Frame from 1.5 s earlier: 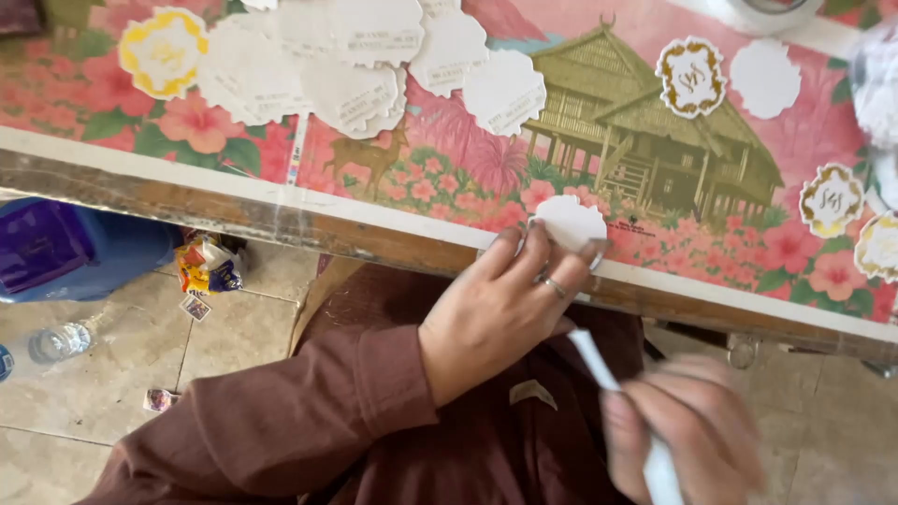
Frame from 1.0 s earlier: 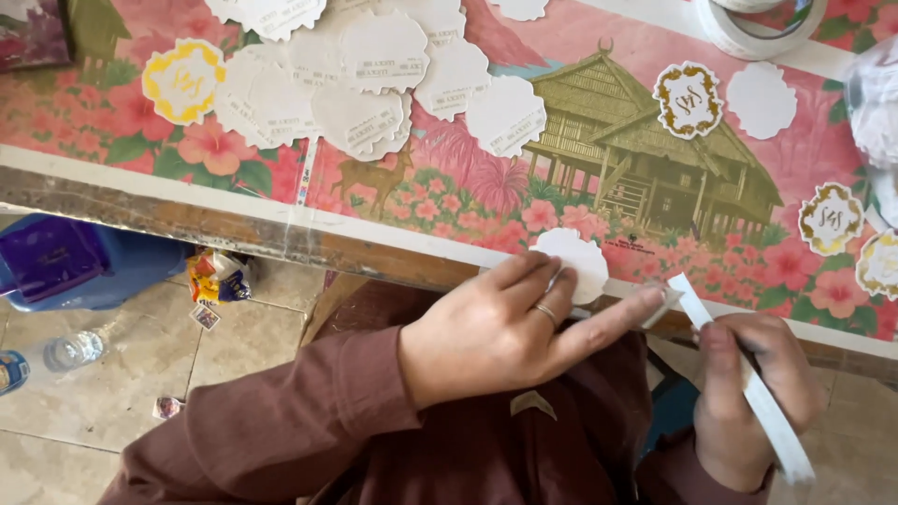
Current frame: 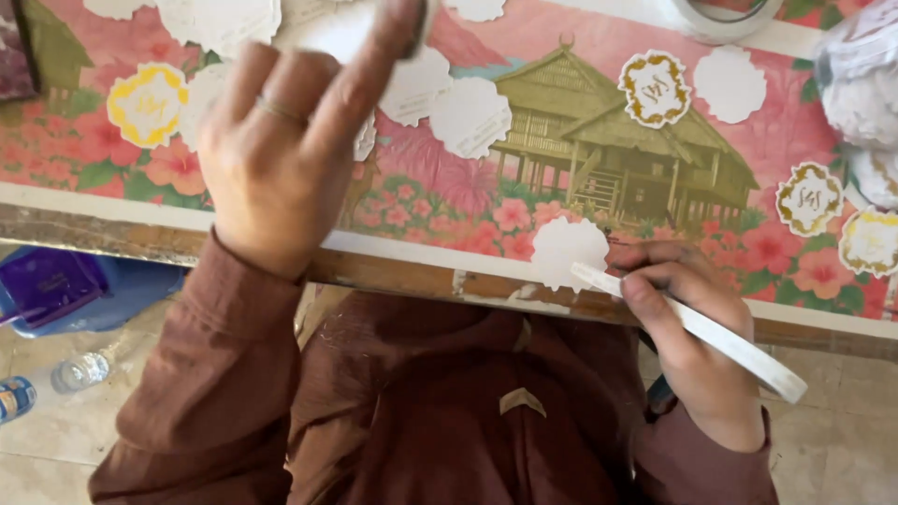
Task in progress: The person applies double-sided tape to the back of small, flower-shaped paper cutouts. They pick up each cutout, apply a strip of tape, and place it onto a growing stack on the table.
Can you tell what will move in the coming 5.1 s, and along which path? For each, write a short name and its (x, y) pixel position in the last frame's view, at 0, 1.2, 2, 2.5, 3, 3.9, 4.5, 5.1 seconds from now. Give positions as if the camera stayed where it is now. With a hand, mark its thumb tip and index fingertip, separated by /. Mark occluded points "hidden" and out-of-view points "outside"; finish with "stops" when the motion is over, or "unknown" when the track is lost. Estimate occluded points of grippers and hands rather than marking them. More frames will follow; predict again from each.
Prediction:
double-sided tape roll: (730, 348) (698, 449) (744, 398) (718, 394) (730, 394) (667, 391) (723, 457) (696, 390)
small metal blade: (418, 28) (600, 260) (659, 251) (638, 289) (630, 226) (563, 277) (603, 294) (645, 222)
white flower-shaped cutout: (337, 35) (325, 70) stops
white flower-shaped cutout: (568, 252) (574, 242) (562, 237) (558, 261) (544, 234) (382, 54) stops
white flower-shaped cutout: hidden hidden hidden hidden (579, 283) (556, 262) (561, 260) (589, 292)
left hand: (316, 41)/(391, 8) (590, 332)/(600, 252) (556, 246)/(663, 243) (580, 274)/(637, 275) (548, 238)/(612, 218) (516, 301)/(553, 265) (560, 311)/(608, 280) (572, 261)/(612, 227)
right hand: (628, 280)/(619, 293) (659, 349)/(661, 340) (679, 299)/(680, 282) (653, 291)/(653, 285) (671, 296)/(667, 284) (586, 294)/(585, 266) (674, 369)/(710, 344) (605, 314)/(623, 273)

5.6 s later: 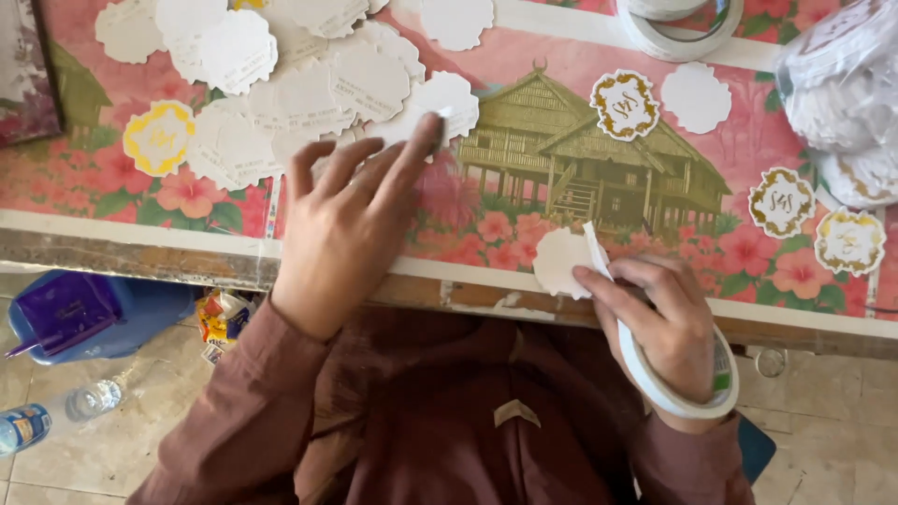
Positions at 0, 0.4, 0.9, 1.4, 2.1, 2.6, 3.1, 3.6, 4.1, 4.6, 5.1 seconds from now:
double-sided tape roll: (676, 368) (759, 368) (709, 369) (734, 393) (707, 197) (667, 354) (677, 337) (695, 372) (720, 380) (674, 388) (698, 372)
small metal blade: (439, 129) (586, 239) (589, 247) (592, 296) hidden hidden (642, 196) (634, 243) (590, 202) (564, 246) (562, 245)
white flower-shaped cutout: (564, 262) (570, 268) (578, 267) (581, 267) (418, 125) hidden hidden hidden hidden hidden hidden
gold-monogram flower-shaped cutout: (624, 105) (624, 105) (624, 105) (624, 105) (621, 95) hidden hidden hidden (590, 259) hidden hidden
left hand: (409, 171)/(431, 120) (534, 273)/(576, 232) (528, 279)/(579, 241) (594, 345)/(598, 287) (437, 164)/(453, 136) (587, 254)/(635, 183) (547, 234)/(647, 178) (583, 253)/(639, 225) (559, 251)/(584, 188) (503, 273)/(549, 237) (503, 279)/(548, 236)
right hand: (599, 277)/(583, 266) (664, 289)/(664, 273) (613, 285)/(599, 265) (651, 301)/(661, 281) (611, 144)/(641, 101) (590, 276)/(590, 255) (590, 283)/(608, 240) (613, 277)/(625, 275) (647, 270)/(660, 268) (598, 304)/(601, 293) (618, 283)/(621, 255)

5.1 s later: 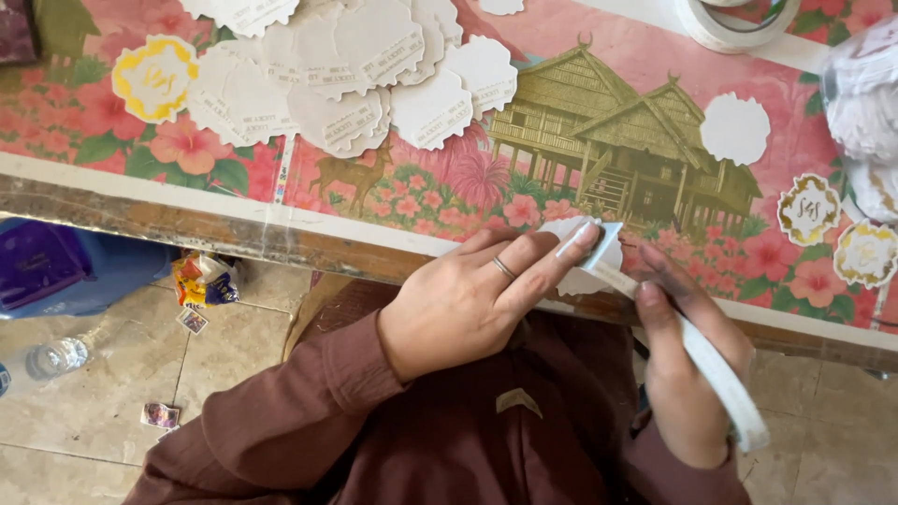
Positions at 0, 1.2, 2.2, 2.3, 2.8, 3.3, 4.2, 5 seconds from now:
double-sided tape roll: (723, 382) (718, 384) (720, 419) (709, 412) (730, 321) (723, 359) (692, 393) (734, 381)
small metal blade: (600, 244) (589, 277) (628, 172) (612, 148) outside (609, 209) (568, 279) (376, 23)
gold-monogram flower-shaped cutout: hidden hidden hidden hidden (559, 227) (574, 262) (569, 248) outside
white flower-shaped cutout: (582, 255) (577, 252) (585, 254) (584, 232) (524, 157) (458, 75) stops
white flower-shaped cutout: (735, 129) (735, 129) (735, 129) (735, 129) (735, 129) (735, 129) (735, 129) (640, 245)
left hand: (531, 274)/(589, 233) (582, 319)/(592, 266) (585, 249)/(631, 166) (582, 229)/(612, 132) (441, 109)/(462, 1) (535, 246)/(595, 198) (576, 340)/(573, 267) (378, 98)/(364, 9)
right hand: (647, 286)/(650, 257) (654, 283)/(657, 268) (676, 332)/(681, 316) (660, 320)/(663, 307) (649, 232)/(657, 202) (633, 268)/(637, 240) (638, 293)/(654, 273) (606, 320)/(654, 246)

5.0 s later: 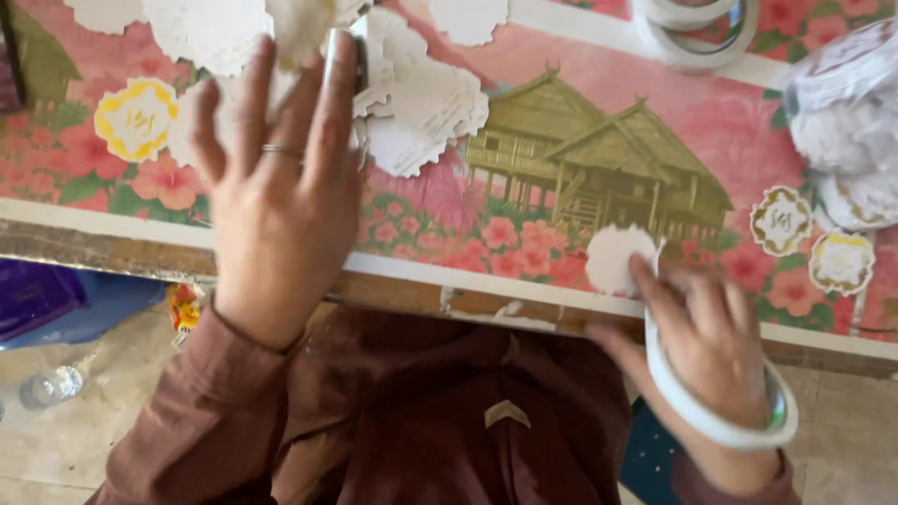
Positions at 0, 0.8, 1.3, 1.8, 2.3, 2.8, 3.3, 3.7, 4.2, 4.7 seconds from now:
double-sided tape roll: (718, 393) (740, 372) outside outside outside (894, 331) (881, 337) (889, 340) outside outside
small metal blade: (351, 59) (602, 206) (580, 209) (771, 170) outside outside outside hidden hidden hidden
gold-monogram flower-shaped cutout: (302, 28) (248, 87) stops
white flower-shaped cutout: (622, 260) (625, 288) (806, 234) (831, 275) stops
clear plastic bag of cutouts: (845, 112) (845, 112) (845, 112) (845, 112) outside outside outside outside outside outside
left hand: (357, 128)/(337, 48) (593, 303)/(602, 200) (568, 297)/(581, 202) (686, 260)/(776, 162) (859, 112)/outside (894, 123)/outside outside outside outside outside
right hand: (593, 334)/(635, 260) (656, 295)/(647, 302) (880, 255)/outside outside outside (889, 237)/(896, 238) (882, 239)/(880, 245) (896, 245)/(896, 246) outside outside

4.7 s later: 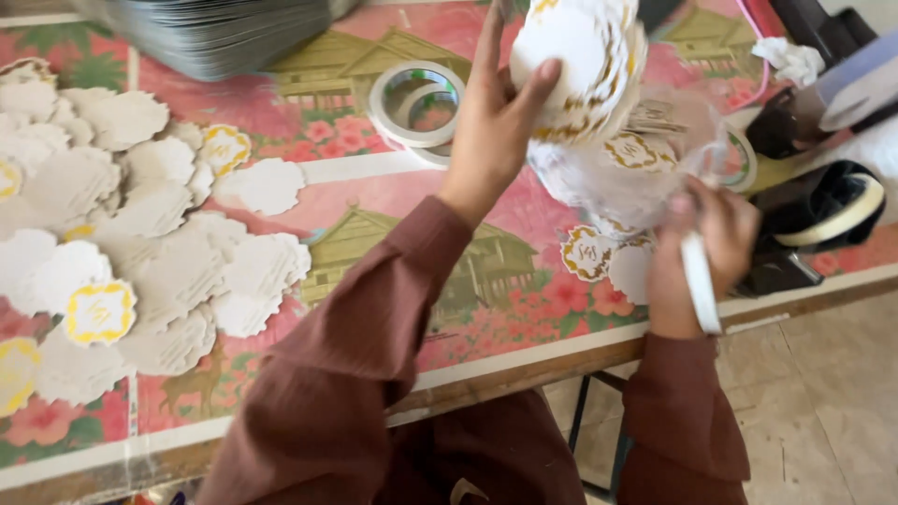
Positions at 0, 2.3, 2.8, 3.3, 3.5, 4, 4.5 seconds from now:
double-sided tape roll: (699, 283) hidden hidden (524, 378) (531, 326) (563, 321) (591, 277)
small metal blade: hidden (438, 162) (426, 158) (382, 147) (398, 157) (409, 179) (422, 173)
stack of gold-and-white cutouts: (578, 63) (472, 247) (467, 249) (451, 254) (472, 222) (491, 214) (486, 220)
left hand: (551, 64)/(500, 4) (463, 249)/(439, 149) (459, 240)/(424, 150) (385, 192)/(384, 144) (387, 192)/(404, 151) (394, 209)/(404, 176) (425, 220)/(418, 173)

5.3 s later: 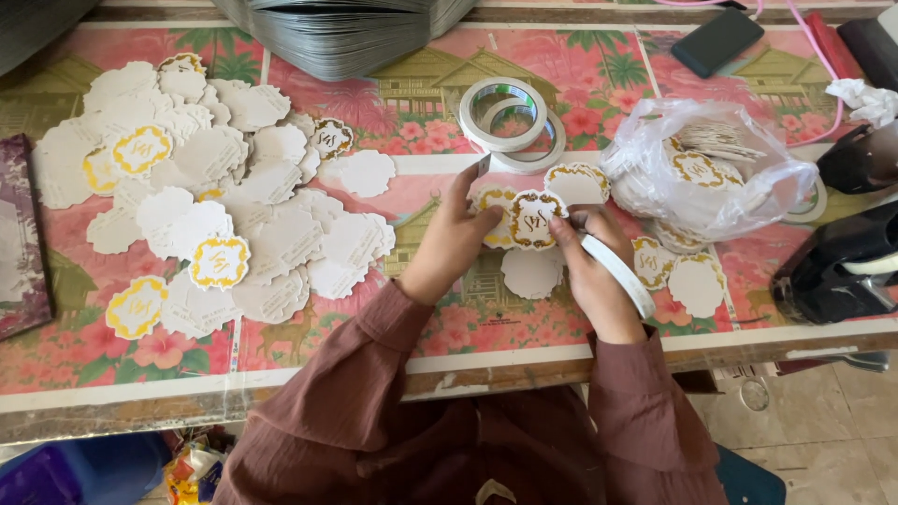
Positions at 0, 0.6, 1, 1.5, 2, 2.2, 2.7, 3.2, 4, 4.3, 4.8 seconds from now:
double-sided tape roll: (617, 275) (646, 281) (595, 303) (669, 311) outside (840, 153) (613, 361) (602, 384) (615, 385) (620, 380) (671, 394)
small metal blade: (481, 166) (492, 118) (481, 167) (484, 184) (464, 227) (447, 225) (441, 253) (411, 256) (485, 275) (479, 270) (450, 326)
white flower-shaped cutout with gold front: (537, 220) (584, 194) (517, 219) (513, 259) (487, 303) (480, 293) (461, 316) (452, 317) (464, 324) (466, 322) (453, 376)
left hand: (505, 205)/(484, 160) (529, 187)/(495, 121) (498, 212)/(481, 167) (492, 249)/(488, 181) (460, 294)/(462, 215) (455, 288)/(448, 217) (467, 321)/(444, 248) (421, 316)/(398, 251) (445, 339)/(472, 269) (464, 348)/(462, 266) (438, 375)/(434, 322)
right hand: (551, 218)/(563, 223) (595, 204)/(605, 216) (518, 241)/(532, 232) (631, 220)/(667, 179) (823, 53)/(808, 112) (779, 100)/(800, 61) (534, 322)/(524, 309) (541, 319)/(544, 283) (541, 338)/(534, 304) (543, 331)/(538, 300) (593, 339)/(588, 334)

